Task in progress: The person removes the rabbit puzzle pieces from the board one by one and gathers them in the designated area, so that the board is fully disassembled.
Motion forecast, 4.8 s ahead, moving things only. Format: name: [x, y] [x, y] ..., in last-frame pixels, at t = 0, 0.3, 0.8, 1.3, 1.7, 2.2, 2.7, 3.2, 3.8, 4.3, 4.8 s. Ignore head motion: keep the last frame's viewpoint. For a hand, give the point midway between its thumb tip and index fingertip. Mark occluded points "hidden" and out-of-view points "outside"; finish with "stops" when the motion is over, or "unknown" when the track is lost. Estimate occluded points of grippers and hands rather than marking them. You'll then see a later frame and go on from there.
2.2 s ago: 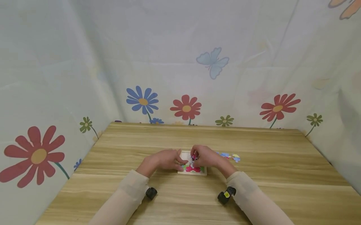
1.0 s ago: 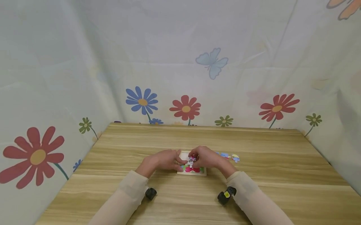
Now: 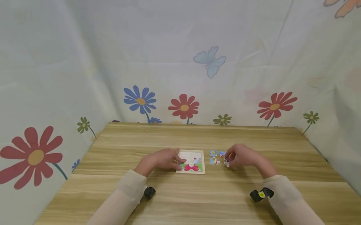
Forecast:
pale blue and white puzzle piece: [198, 160] [198, 160] [198, 160] [198, 160] [198, 160] [197, 162] [197, 162] [197, 162] [197, 162] [196, 161] [206, 154]
right hand: [222, 161] [220, 164] [219, 163] [217, 158] [197, 156] [191, 162] [192, 162] [192, 160] [193, 160] [193, 159] [201, 152]

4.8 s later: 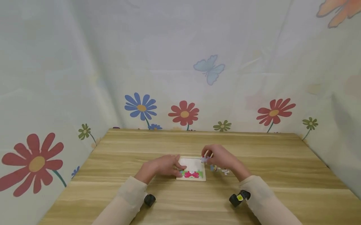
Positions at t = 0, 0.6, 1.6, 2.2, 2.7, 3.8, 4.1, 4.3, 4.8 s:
pale blue and white puzzle piece: [206, 159] [233, 164] [234, 171] stops
right hand: [201, 158] [229, 162] [230, 169] [231, 170] [219, 156] [183, 173] [182, 172] stops

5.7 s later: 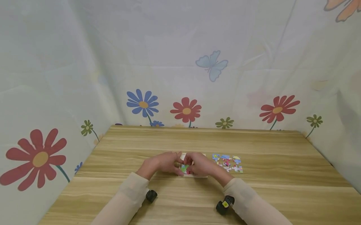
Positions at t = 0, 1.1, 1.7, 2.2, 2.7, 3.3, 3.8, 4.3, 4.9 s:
green corner puzzle piece: [184, 168] [193, 164] [201, 163] [218, 170] [216, 174] stops
right hand: [183, 165] [190, 161] [197, 159] [217, 170] [218, 172] [216, 174] [207, 167] [190, 170] [189, 171]

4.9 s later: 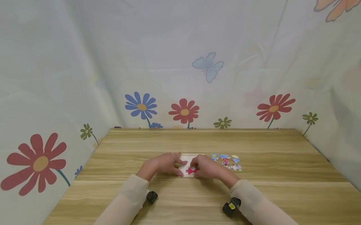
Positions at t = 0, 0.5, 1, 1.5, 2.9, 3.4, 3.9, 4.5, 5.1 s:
red and pink puzzle piece: [191, 171] [190, 170] [190, 170] [190, 171] [194, 169] [216, 168] [223, 173] stops
right hand: [189, 171] [188, 170] [188, 170] [188, 170] [193, 168] [214, 168] [223, 174] [226, 175] [225, 175]

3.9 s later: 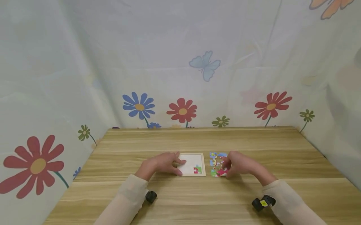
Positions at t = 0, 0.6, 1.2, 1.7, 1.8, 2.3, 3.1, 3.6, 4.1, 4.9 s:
right hand: [221, 172] [224, 174] [223, 174] [220, 169] [217, 167] [196, 168] [191, 169] [191, 170] [192, 168] [197, 165]

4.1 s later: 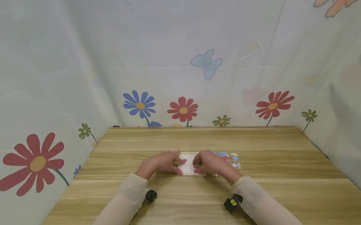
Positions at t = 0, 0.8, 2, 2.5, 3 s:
green and red corner puzzle piece: [198, 167] [204, 165] [238, 172] [236, 171] hidden
right hand: [192, 168] [197, 164] [232, 173] [231, 172] unknown

